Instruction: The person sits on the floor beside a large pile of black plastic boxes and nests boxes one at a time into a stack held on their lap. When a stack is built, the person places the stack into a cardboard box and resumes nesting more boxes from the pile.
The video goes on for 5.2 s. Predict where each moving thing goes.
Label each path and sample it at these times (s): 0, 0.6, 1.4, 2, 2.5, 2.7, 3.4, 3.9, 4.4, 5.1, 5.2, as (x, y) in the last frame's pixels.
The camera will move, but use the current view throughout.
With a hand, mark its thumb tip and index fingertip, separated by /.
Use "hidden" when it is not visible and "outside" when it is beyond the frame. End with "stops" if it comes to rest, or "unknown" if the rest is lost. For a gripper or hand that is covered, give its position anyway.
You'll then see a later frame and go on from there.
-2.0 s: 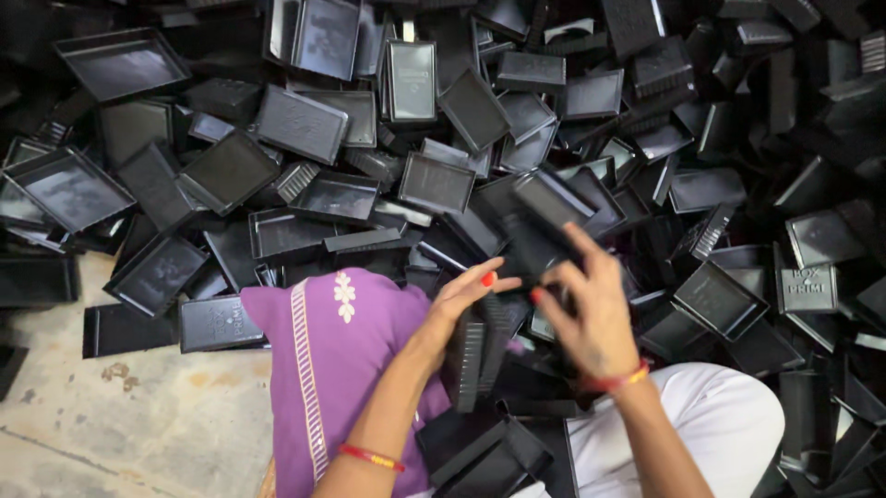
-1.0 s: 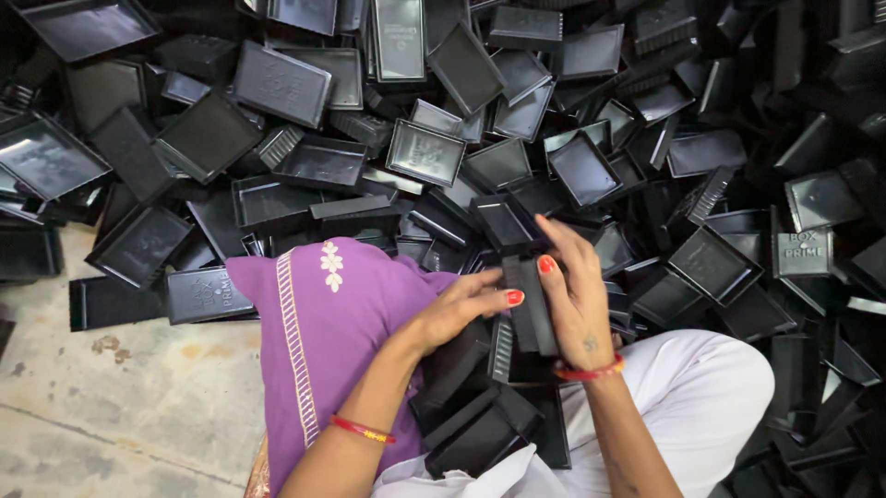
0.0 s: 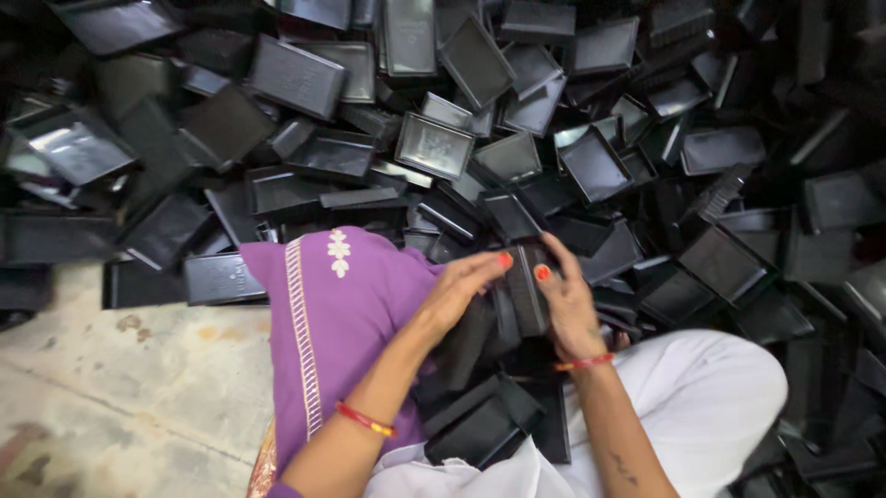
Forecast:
stack of black plastic boxes: (501, 304) (508, 274) hidden hidden hidden hidden hidden hidden hidden hidden hidden
black plastic box: (527, 290) (516, 251) hidden hidden hidden hidden hidden hidden hidden hidden hidden
worn red board: hidden outside outside outside (44, 454) stops
stack of black plastic boxes: hidden hidden hidden hidden hidden hidden (495, 287) (414, 226) (506, 313) (484, 314) (488, 315)
black plastic box: hidden hidden hidden hidden hidden hidden (482, 330) (556, 306) (523, 315) hidden hidden
left hand: (493, 257)/(509, 259) (533, 297)/(495, 232) unknown
right hand: (539, 268)/(543, 239) (488, 314)/(512, 268) (515, 229)/(513, 199) (548, 260)/(544, 229) (511, 290)/(506, 258) (514, 296)/(510, 265) (500, 298)/(490, 252) (606, 287)/(583, 232) (515, 301)/(506, 248) (499, 298)/(495, 264) (492, 303)/(491, 264)

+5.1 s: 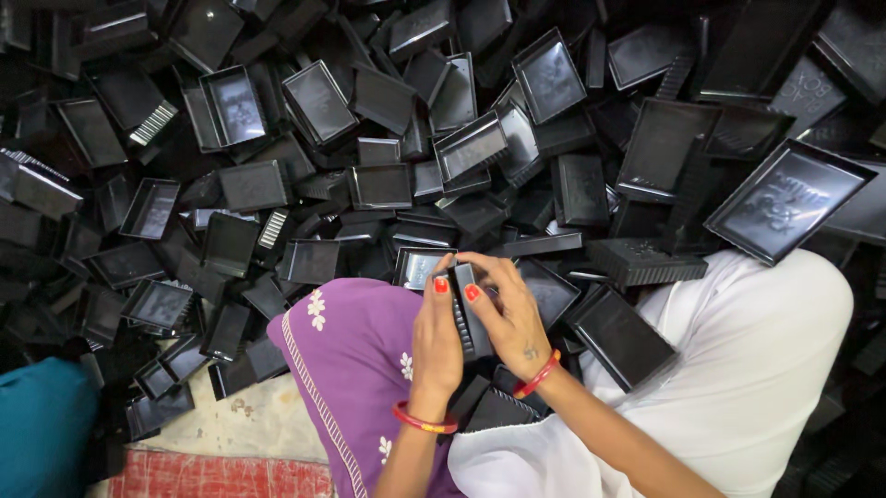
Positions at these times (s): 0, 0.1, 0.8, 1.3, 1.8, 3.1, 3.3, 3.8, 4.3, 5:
stack of black plastic boxes: (467, 311) (467, 311) (476, 339) (553, 211) (500, 266) (484, 287) (462, 305) (426, 297) (497, 225) (499, 250)
left hand: (437, 284)/(446, 258) (444, 284)/(450, 255) (461, 352)/(461, 319) (472, 246)/(460, 211) (463, 247)/(477, 225) (469, 268)/(469, 259) (404, 269)/(428, 252) (378, 261)/(399, 252) (244, 353)/(248, 295) outside
right hand: (469, 291)/(463, 259) (461, 300)/(456, 262) (477, 291)/(495, 282) (531, 232)/(530, 199) (529, 222)/(504, 216) (487, 254)/(472, 231) (464, 295)/(471, 253) (432, 334)/(445, 276) (490, 181)/(474, 162) (556, 207)/(549, 190)

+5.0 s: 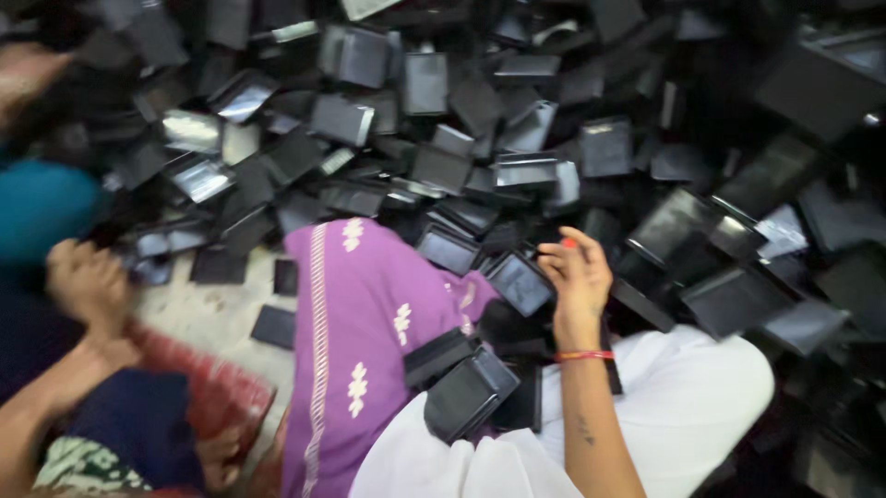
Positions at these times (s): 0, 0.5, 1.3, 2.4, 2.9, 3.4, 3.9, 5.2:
stack of black plastic boxes: (506, 257) (502, 271) (420, 219) (458, 242) (458, 259) (483, 254) (441, 260) (472, 278)
left hand: (27, 198)/(47, 181) (471, 247)/(463, 221) (376, 194)/(422, 177) (434, 216)/(464, 221) (451, 223)/(468, 218) (481, 242)/(481, 229) (438, 204)/(463, 215) (476, 247)/(496, 243)
right hand: (567, 238)/(566, 226) (515, 262)/(518, 245) (529, 127)/(546, 109) (461, 227)/(476, 211) (457, 225)/(463, 206) (513, 208)/(510, 223) (467, 227)/(479, 219) (504, 222)/(527, 194)

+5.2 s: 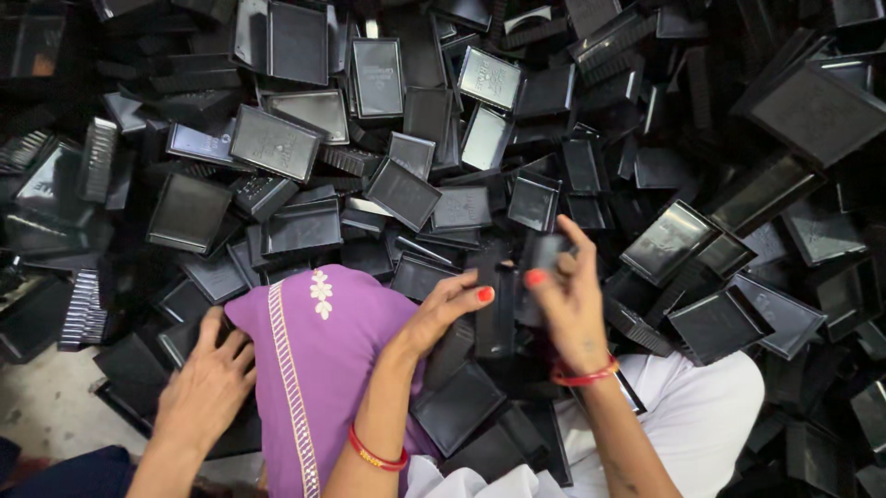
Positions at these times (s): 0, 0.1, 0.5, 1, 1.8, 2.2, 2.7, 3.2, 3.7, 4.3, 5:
stack of black plastic boxes: (478, 321) (472, 317) (482, 313) (451, 301) (462, 333) (454, 335) (458, 302) (477, 338) (490, 343) (498, 344) (458, 325)
black plastic box: (543, 274) (550, 278) (497, 302) (456, 292) hidden hidden hidden hidden hidden hidden hidden
black plastic box: (533, 202) (533, 202) (533, 202) (533, 202) (533, 202) (533, 202) (482, 150) (545, 295) (517, 312) (522, 314) (510, 293)
left hand: (484, 289)/(495, 274) (479, 283)/(495, 271) (490, 288)/(496, 264) (420, 253)/(450, 264) (454, 251)/(487, 268) (426, 243)/(473, 250) (434, 236)/(446, 231) (490, 300)/(506, 275) (510, 317)/(515, 293) (511, 315)/(519, 295) (427, 259)/(443, 245)
right hand: (535, 269)/(549, 229) (556, 263)/(545, 233) (509, 282)/(500, 253) (449, 338)/(477, 273) (494, 271)/(497, 260) (453, 252)/(444, 240) (491, 189)/(498, 174) (542, 278)/(542, 275) (516, 297)/(512, 261) (525, 284)/(512, 265) (495, 304)/(510, 256)

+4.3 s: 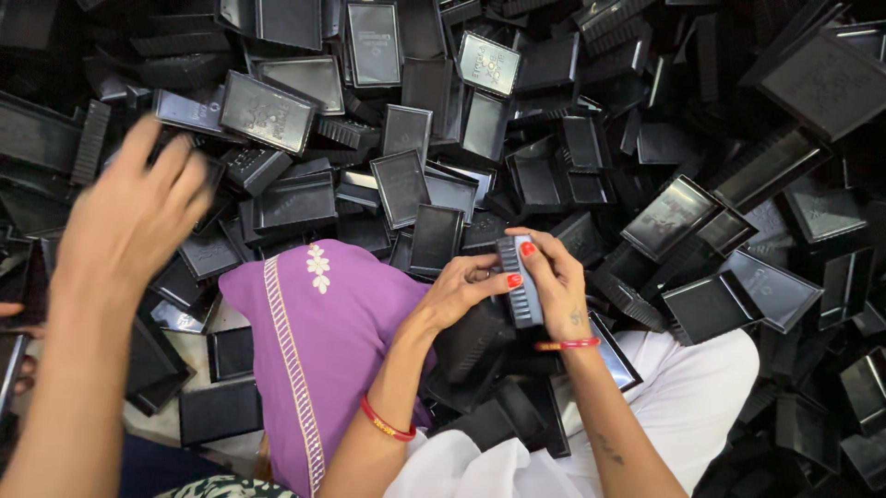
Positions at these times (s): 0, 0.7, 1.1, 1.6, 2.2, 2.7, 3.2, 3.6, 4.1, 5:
stack of black plastic boxes: (496, 311) (457, 293) (478, 263) (469, 246) hidden hidden hidden hidden hidden hidden
black plastic box: (521, 281) (507, 260) hidden hidden hidden hidden hidden hidden hidden hidden
stack of black plastic boxes: (435, 239) (435, 239) (435, 239) (435, 239) (445, 236) (454, 233) (429, 253) (418, 242) (461, 266) (487, 267)
left hand: (509, 282)/(517, 264) (425, 225)/(441, 213) (464, 237)/(449, 211) (479, 357)/(415, 249) outside (507, 245)/(442, 177) (470, 236)/(456, 209) (371, 209)/(422, 175) (439, 224)/(480, 211) (497, 278)/(485, 249)
right hand: (523, 251)/(511, 233) (493, 272)/(508, 226) (458, 304)/(474, 229) (473, 238)/(480, 197) (570, 221)/(546, 202) (539, 251)/(524, 238) (490, 271)/(492, 237) (428, 84)/(454, 76) (514, 235)/(528, 222) (520, 233)/(502, 224)

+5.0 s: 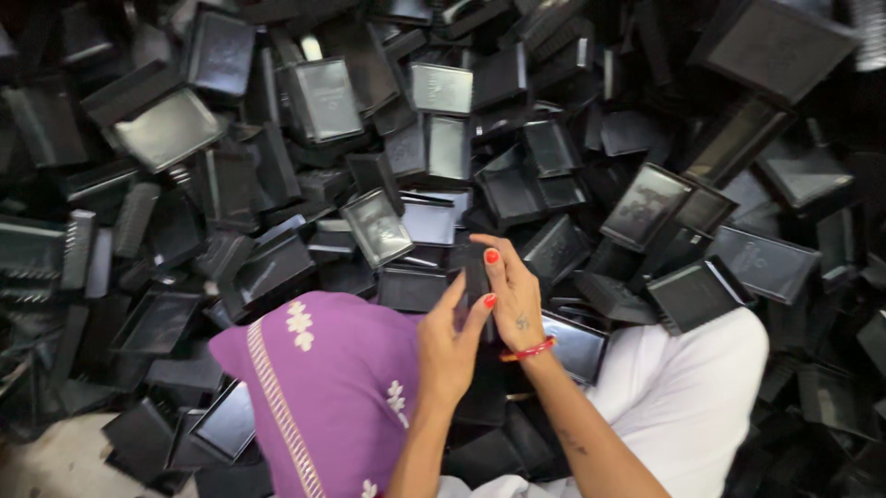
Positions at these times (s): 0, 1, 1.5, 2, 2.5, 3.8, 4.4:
stack of black plastic boxes: (476, 288) (453, 292) (457, 299) (477, 330) (483, 322) (445, 303) (471, 324)
black plastic box: hidden hidden (497, 182) (501, 295) (505, 300) (450, 297) hidden
left hand: (483, 300)/(469, 271) (466, 270)/(463, 238) (429, 236)/(453, 226) (486, 280)/(504, 255) (486, 279)/(503, 282) (394, 264)/(429, 265) (448, 263)/(459, 240)
right hand: (497, 252)/(481, 244) (461, 260)/(465, 257) (498, 197)/(514, 197) (492, 297)/(501, 245) (506, 283)/(497, 242) (436, 351)/(450, 286) (521, 257)/(524, 227)

